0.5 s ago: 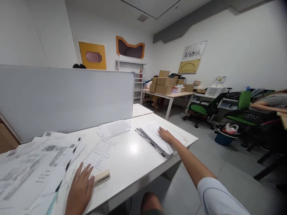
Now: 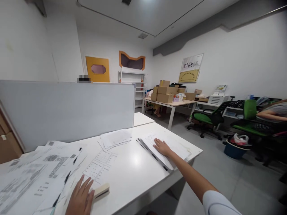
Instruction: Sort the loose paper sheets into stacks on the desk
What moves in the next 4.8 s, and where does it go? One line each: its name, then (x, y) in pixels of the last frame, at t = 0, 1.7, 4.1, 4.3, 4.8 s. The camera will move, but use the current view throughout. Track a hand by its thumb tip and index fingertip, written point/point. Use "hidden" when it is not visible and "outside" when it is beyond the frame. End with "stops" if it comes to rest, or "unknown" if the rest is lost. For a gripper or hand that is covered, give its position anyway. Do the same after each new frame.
sheet with printed tables: (100, 167) (121, 190) (167, 148) stops
faintly printed white sheet: hidden hidden (116, 138) (115, 139) (117, 146)
left hand: (93, 194)/(93, 181) (98, 198)/(104, 185) (99, 194)/(100, 176) (99, 197)/(101, 184) (94, 192)/(97, 184)
right hand: (154, 144)/(154, 139) outside/(105, 205) (135, 152)/(133, 144) (115, 151)/(116, 146) (123, 158)/(118, 152)

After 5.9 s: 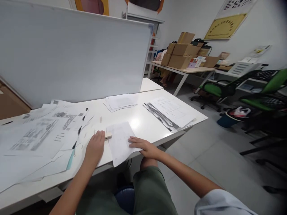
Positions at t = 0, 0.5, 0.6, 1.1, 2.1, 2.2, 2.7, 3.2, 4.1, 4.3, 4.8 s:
faintly printed white sheet: (122, 141) (170, 100) (176, 104) (169, 108) (172, 110) stops
sheet with dense paragraphs: hidden hidden hidden hidden (123, 98) (123, 98) (120, 100) (126, 139) (126, 147) (127, 145) (124, 154)
right hand: (138, 150)/(128, 147) (185, 103)/(181, 104) (188, 103)/(185, 104) (182, 99)/(181, 99) (187, 106)/(184, 102) (160, 109)/(155, 106) (119, 108)/(117, 109) (137, 141)/(131, 142) (139, 150)/(132, 151) (140, 148)/(134, 146) (138, 157)/(131, 155)

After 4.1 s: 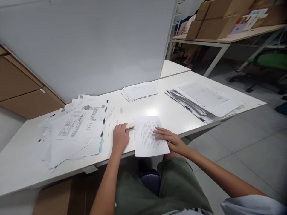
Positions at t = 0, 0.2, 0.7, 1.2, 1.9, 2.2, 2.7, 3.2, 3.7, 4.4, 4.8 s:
sheet with dense paragraphs: (150, 136) (152, 134) (149, 142) (151, 145) (234, 109) (249, 67) (212, 93) (209, 97) stops
sheet with a few large text lines: hidden hidden hidden hidden hidden hidden hidden (137, 89) (140, 89) (151, 125) (156, 133)
left hand: (126, 130)/(128, 125) (126, 130)/(128, 125) (126, 129)/(128, 124) (129, 129)/(129, 122) (125, 124)/(124, 118) (124, 125)/(123, 120) (123, 124)/(123, 120) (124, 127)/(124, 124) (124, 128)/(125, 125) (125, 128)/(125, 124) (125, 127)/(126, 121)
right hand: (163, 139)/(156, 139) (165, 137)/(158, 135) (163, 146)/(156, 143) (163, 148)/(157, 145) (245, 118)/(255, 102) (262, 77)/(259, 63) (179, 90)/(183, 89) (170, 88)/(169, 90) (137, 98)/(135, 96) (149, 110)/(149, 112) (151, 120)/(150, 122)

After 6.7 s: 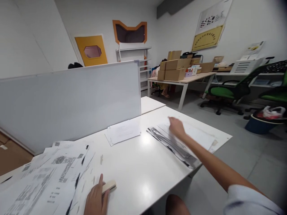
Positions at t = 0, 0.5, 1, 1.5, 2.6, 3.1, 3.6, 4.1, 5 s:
printed form with emblem: (47, 179) (47, 179) (32, 211) (81, 197) (134, 207) (135, 203) (169, 153) (183, 134) (185, 140)
cream stapler: (108, 188) (106, 194) (106, 194) (106, 194) (112, 187) (113, 187) (108, 185) (105, 188) (110, 188)
left hand: (106, 191)/(102, 176) (75, 208)/(69, 198) outside outside/(81, 213) (111, 208)/(111, 185) (113, 200)/(112, 182) (107, 202)/(103, 185) (102, 198)/(99, 184) (105, 198)/(105, 186)
right hand: (170, 128)/(168, 120) (124, 209)/(118, 189) (124, 211)/(119, 191) (120, 213)/(116, 197) (146, 200)/(139, 181) (146, 196)/(140, 178) (179, 153)/(176, 144) (185, 122)/(183, 119) (126, 146)/(126, 141)

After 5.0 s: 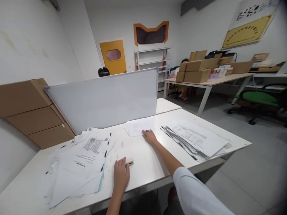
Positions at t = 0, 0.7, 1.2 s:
small white sheet: (141, 127) (145, 153) (143, 161)
right hand: (141, 136)/(142, 132) (147, 165)/(144, 163) (144, 173)/(145, 158)

